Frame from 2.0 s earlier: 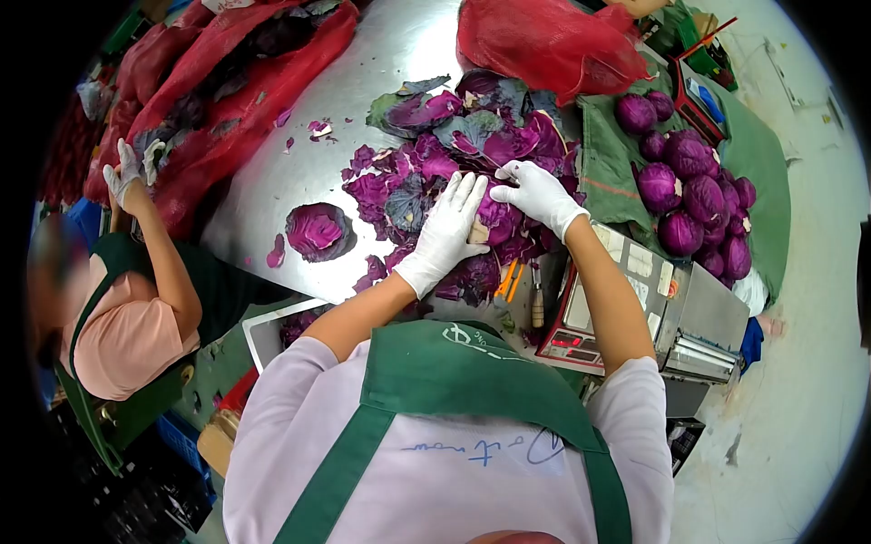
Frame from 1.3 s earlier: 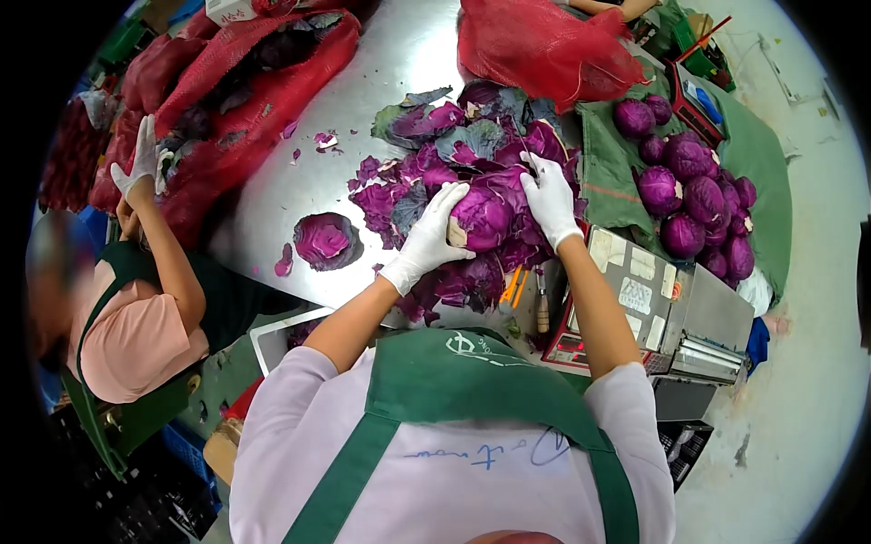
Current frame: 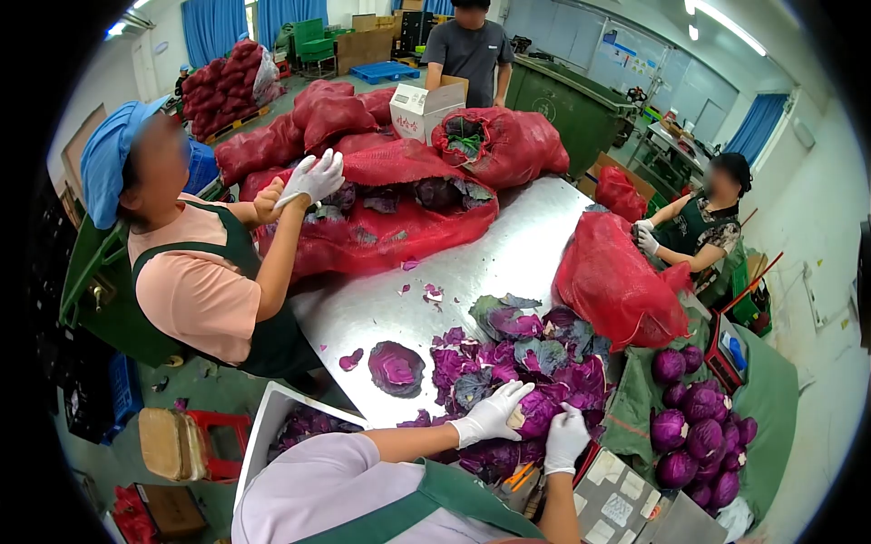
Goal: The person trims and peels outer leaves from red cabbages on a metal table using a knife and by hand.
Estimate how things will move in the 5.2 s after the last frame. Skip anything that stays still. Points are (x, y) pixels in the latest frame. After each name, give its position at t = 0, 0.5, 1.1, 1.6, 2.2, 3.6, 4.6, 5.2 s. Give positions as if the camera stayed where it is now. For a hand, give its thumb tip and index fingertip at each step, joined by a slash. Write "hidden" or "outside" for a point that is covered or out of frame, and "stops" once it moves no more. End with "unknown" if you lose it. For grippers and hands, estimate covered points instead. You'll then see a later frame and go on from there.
peeled purple cabbage: (535, 412) (528, 414) (510, 413) (498, 400) (528, 406) (511, 401) (527, 396) (517, 386)
left hand: (518, 438)/(530, 384) (513, 440)/(527, 387) (517, 432)/(504, 376) (500, 401)/(489, 370) (522, 430)/(531, 376) (517, 410)/(485, 394) (519, 420)/(520, 360) (523, 395)/(501, 356)
right hand: (564, 413)/(567, 406) (560, 421)/(570, 412) (557, 415)/(568, 403) (558, 401)/(566, 385) (535, 405)/(555, 389) (545, 394)/(553, 400) (541, 397)/(556, 385) (570, 391)/(574, 395)

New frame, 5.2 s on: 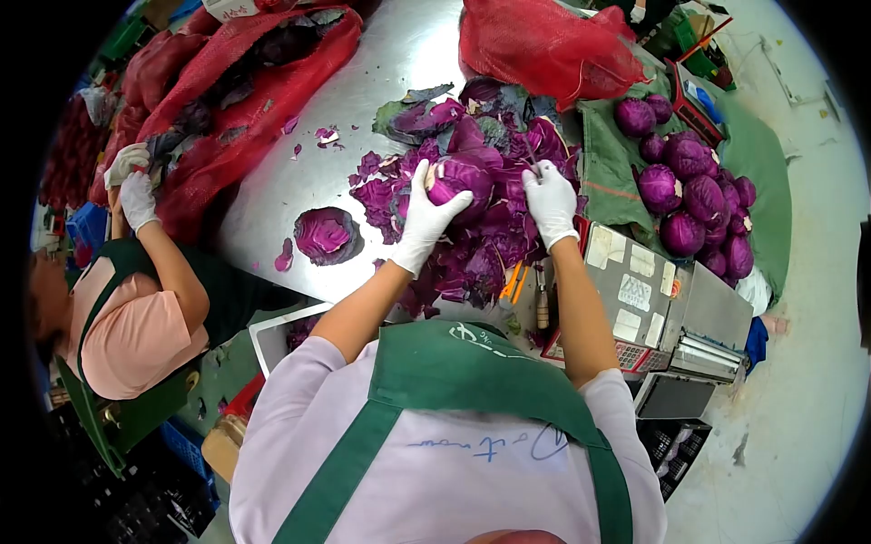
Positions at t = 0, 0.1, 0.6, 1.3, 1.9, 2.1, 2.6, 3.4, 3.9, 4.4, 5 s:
peeled purple cabbage: (459, 188) (452, 187) (446, 190) (454, 177) (452, 174) (450, 178) (454, 192) (470, 206) (467, 205) (471, 201) (474, 201)
curved knife with wooden handle: (533, 162) (539, 160) (482, 168) (563, 144) (531, 182) (514, 187) (528, 159) (533, 188) (486, 199) (487, 197) (503, 166)
left hand: (470, 196)/(425, 162) (456, 189)/(422, 166) (449, 190)/(418, 168) (418, 177)/(446, 159) (469, 208)/(421, 147) (467, 211)/(413, 151) (468, 227)/(426, 158) (475, 241)/(457, 175) (477, 239)/(450, 171) stops
right hand: (526, 170)/(534, 173) (533, 172)/(541, 174) (483, 191)/(489, 159) (544, 162)/(549, 130) (513, 182)/(518, 158) (490, 195)/(502, 182) (515, 176)/(522, 181) (521, 191)/(528, 178) (490, 214)/(501, 183) (491, 209)/(500, 179) (497, 181)/(508, 177)

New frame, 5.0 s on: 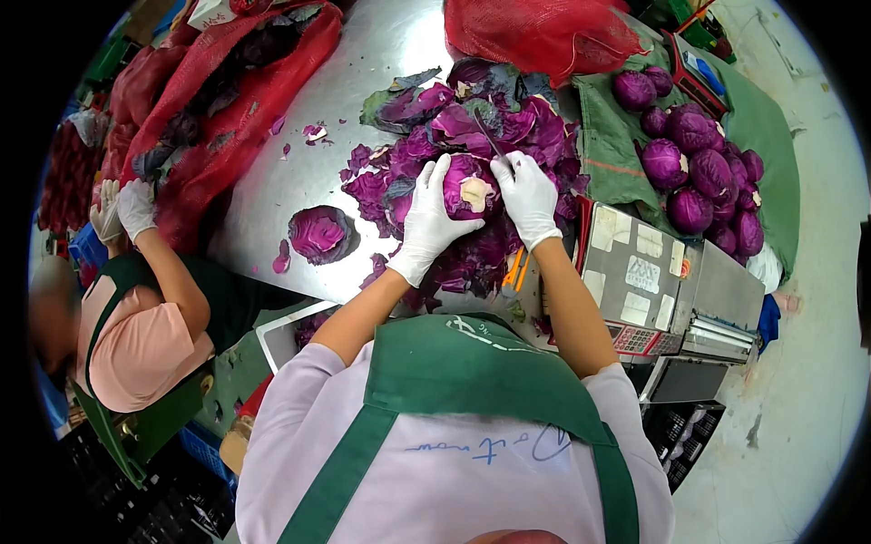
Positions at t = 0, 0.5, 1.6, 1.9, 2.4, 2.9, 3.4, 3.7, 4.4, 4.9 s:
peeled purple cabbage: (467, 188) (454, 204) (468, 195) (466, 211) (454, 193) (437, 184) (430, 186) (421, 182) (409, 181) (410, 191)
curved knife with wooden handle: (495, 150) (520, 144) (476, 169) (515, 151) (495, 188) (513, 187) (526, 156) (512, 165) (542, 142) (543, 106)
left hand: (477, 223)/(442, 155) (463, 228)/(421, 172) (490, 224)/(452, 164) (483, 240)/(453, 177) (475, 226)/(433, 165) (462, 214)/(411, 145) (436, 201)/(400, 136) (424, 190)/(389, 137) (405, 190)/(380, 132) (344, 179)/(382, 141)
right hand: (490, 165)/(501, 160) (516, 153)/(522, 158) (487, 178)/(486, 170) (516, 159)/(514, 156) (485, 204)/(493, 173) (499, 198)/(498, 172) (505, 168)/(500, 154) (489, 191)/(495, 135) (510, 166)/(533, 109) (535, 122)/(552, 105)

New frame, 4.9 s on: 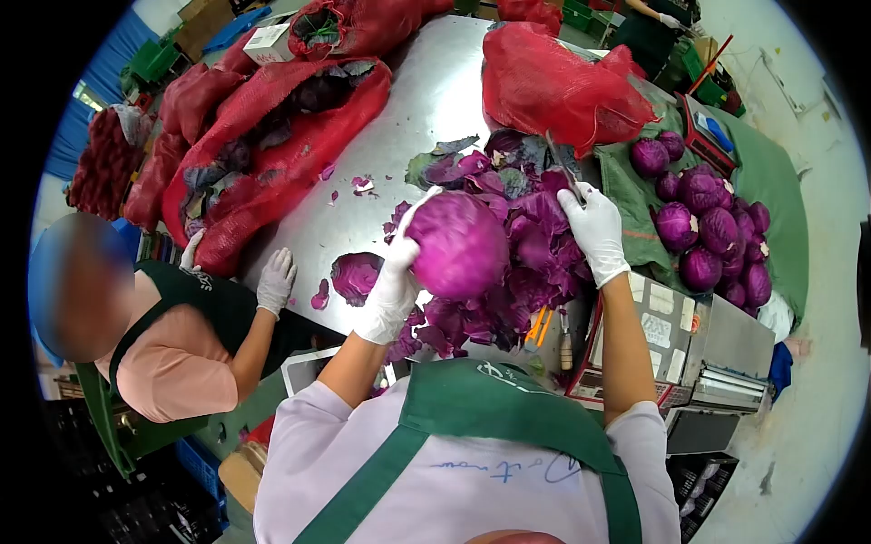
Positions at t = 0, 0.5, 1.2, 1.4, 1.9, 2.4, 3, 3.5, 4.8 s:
peeled purple cabbage: (457, 245) (456, 222) (508, 257) (530, 280) (532, 300) (477, 260) (598, 250) (593, 229) (543, 231)
curved knife with wooden handle: (569, 177) (516, 218) (562, 258) (588, 267) (656, 216) (635, 243) (635, 238) (601, 294) (630, 252)
left hand: (406, 227)/(435, 200) (402, 206)/(461, 205) (445, 230)/(488, 221) (473, 248)/(495, 233) (465, 265)/(518, 250) (435, 241)/(488, 217) (520, 269)/(549, 229) (587, 273)/(520, 170) (504, 217)/(525, 192)
right hand: (562, 192)/(576, 176) (493, 244)/(503, 204) (544, 292)/(570, 235) (572, 287)/(585, 266) (626, 225)/(625, 231) (605, 251)/(591, 222) (644, 228)/(602, 200) (644, 214)/(599, 193) (601, 259)/(616, 202)

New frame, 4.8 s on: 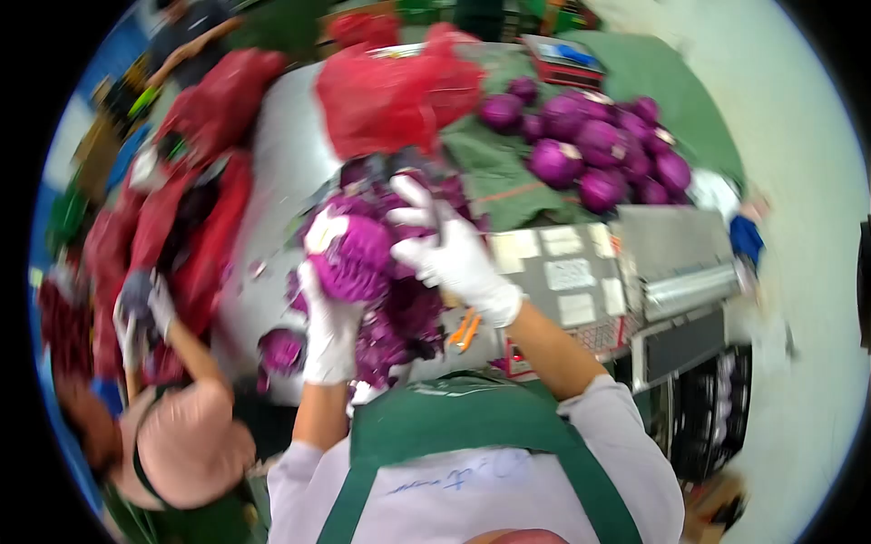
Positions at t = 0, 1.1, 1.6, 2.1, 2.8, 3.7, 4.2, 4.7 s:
peeled purple cabbage: (350, 250) (662, 167) (650, 175) (658, 172) stops
curved knife with wooden handle: (437, 224) (647, 194) (658, 194) (527, 147) (442, 160) (419, 187) (423, 182) (368, 158)
left hand: (297, 260)/(333, 222) (448, 252)/(442, 213) (380, 297)/(371, 264) (323, 246)/(316, 214) (191, 193)/(187, 199) (182, 203)/(179, 216) (188, 196)/(182, 211) (223, 194)/(216, 202)
right hand: (398, 249)/(404, 185) (668, 157)/(663, 166) (661, 153)/(656, 158) (508, 126)/(497, 110) (430, 153)/(428, 146) (402, 154)/(405, 147) (408, 156)/(412, 152) (359, 156)/(356, 153)

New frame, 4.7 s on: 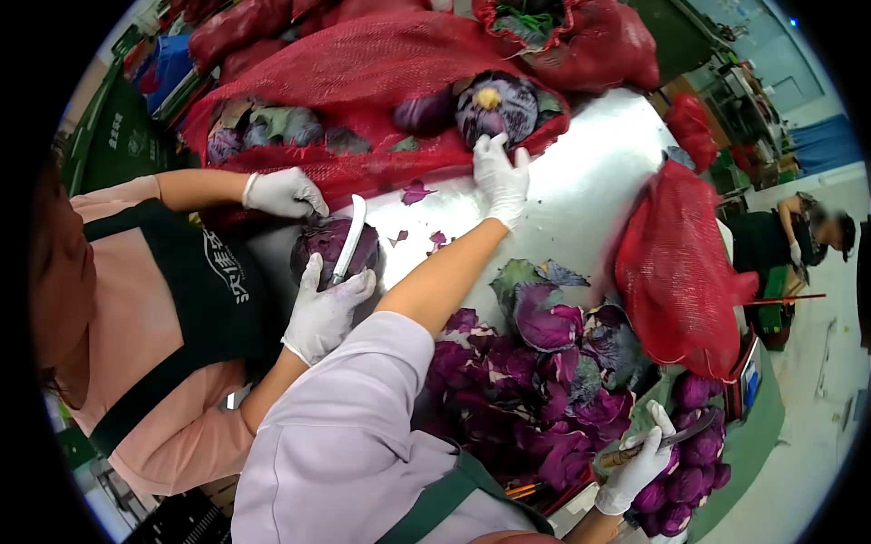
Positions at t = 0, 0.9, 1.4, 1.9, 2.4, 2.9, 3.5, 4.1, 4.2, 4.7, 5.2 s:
curved knife with wooden handle: (656, 445) (639, 434) (618, 448) (581, 353) (555, 452) (527, 512) (538, 471) (541, 456) (557, 430) (559, 412) (579, 394)
cabbage with grey-green outer leaves: (497, 112) (496, 122) (498, 183) (533, 318) (557, 418) (531, 446) (538, 454) (543, 448) (546, 420) (552, 378) (527, 412)
left hand: (514, 142)/(496, 133) (520, 163)/(506, 130) (569, 168)/(550, 160) (518, 260)/(524, 273) (571, 408)/(582, 380) (538, 428)/(545, 414) (544, 442)/(549, 431) (559, 432)/(559, 420) (574, 395)/(565, 382) (580, 352)/(569, 348) (542, 380)/(550, 374)
right hand: (656, 427)/(657, 410) (635, 419)/(631, 406) (643, 414)/(638, 401) (583, 334)/(581, 317) (575, 433)/(565, 415) (508, 520)/(513, 504) (529, 475)/(539, 479) (542, 460)/(549, 458) (552, 442)/(558, 437) (554, 434)/(556, 423) (575, 426)/(570, 433)

